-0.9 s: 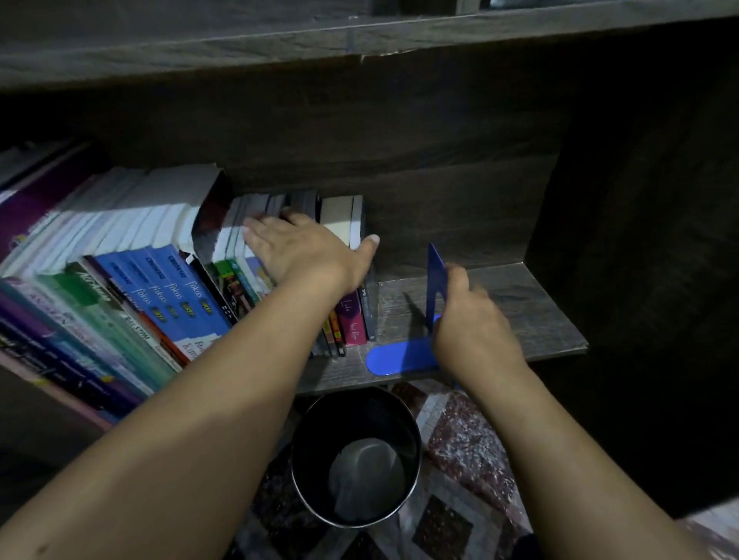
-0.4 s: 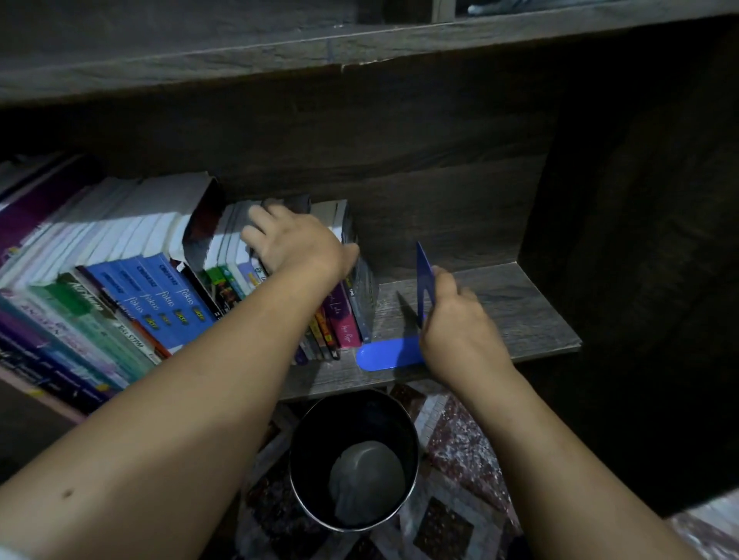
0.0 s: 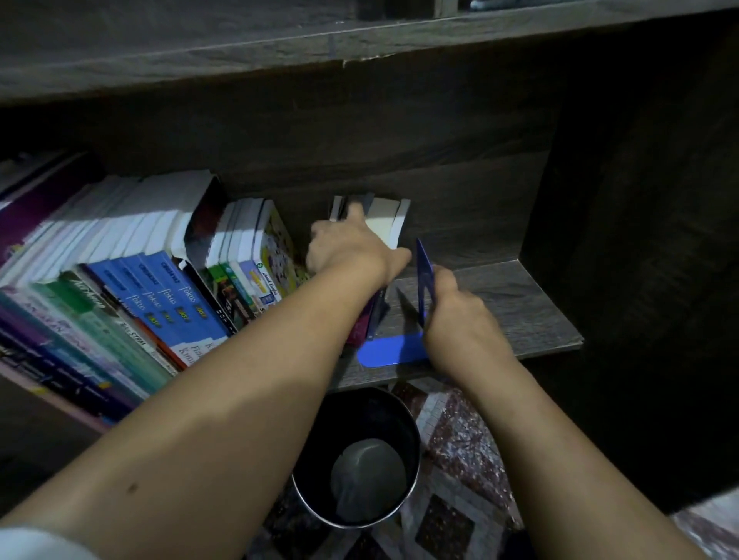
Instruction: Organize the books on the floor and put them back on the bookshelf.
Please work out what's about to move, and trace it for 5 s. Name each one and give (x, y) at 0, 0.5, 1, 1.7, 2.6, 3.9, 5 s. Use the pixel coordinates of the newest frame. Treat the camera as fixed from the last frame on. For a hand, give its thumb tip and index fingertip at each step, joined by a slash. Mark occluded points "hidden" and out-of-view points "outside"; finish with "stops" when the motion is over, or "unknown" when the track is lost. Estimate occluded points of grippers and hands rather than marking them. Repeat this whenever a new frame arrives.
blue metal bookend: (423, 307) (393, 296) (366, 283) (374, 294) (384, 298) (371, 307) (359, 294)
bunch of small paperbacks with a purple novel: (364, 266) (347, 276) (330, 284) (317, 281) (332, 282) (307, 283) (311, 281)
left hand: (407, 253)/(353, 214) (384, 232)/(322, 225) (361, 221)/(304, 210) (312, 297)/(241, 208) (367, 234)/(257, 210) (319, 321)/(259, 224) (291, 315)/(241, 234)
right hand: (433, 315)/(433, 262) (396, 294)/(394, 255) (374, 290)/(368, 281) (384, 334)/(384, 317) (387, 331)/(387, 315) (355, 348)/(356, 284) (319, 343)/(352, 266)

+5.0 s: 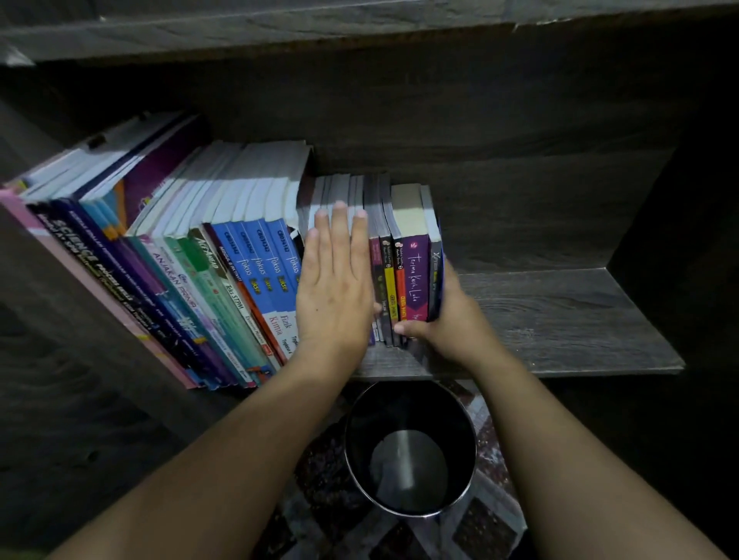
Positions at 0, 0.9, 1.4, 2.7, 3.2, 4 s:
bunch of small paperbacks with a purple novel: (398, 263) (397, 261) (399, 261) (406, 259) (391, 244) (393, 254)
left hand: (374, 296)/(346, 208) (326, 315)/(314, 254) (383, 350)/(370, 296) (353, 343)/(334, 285) (291, 296)/(204, 251) (233, 295)/(110, 251)
right hand: (396, 328)/(435, 254) (391, 328)/(444, 250) (425, 305)/(433, 276) (388, 346)/(423, 267) (342, 298)/(372, 220) (358, 324)/(340, 259)

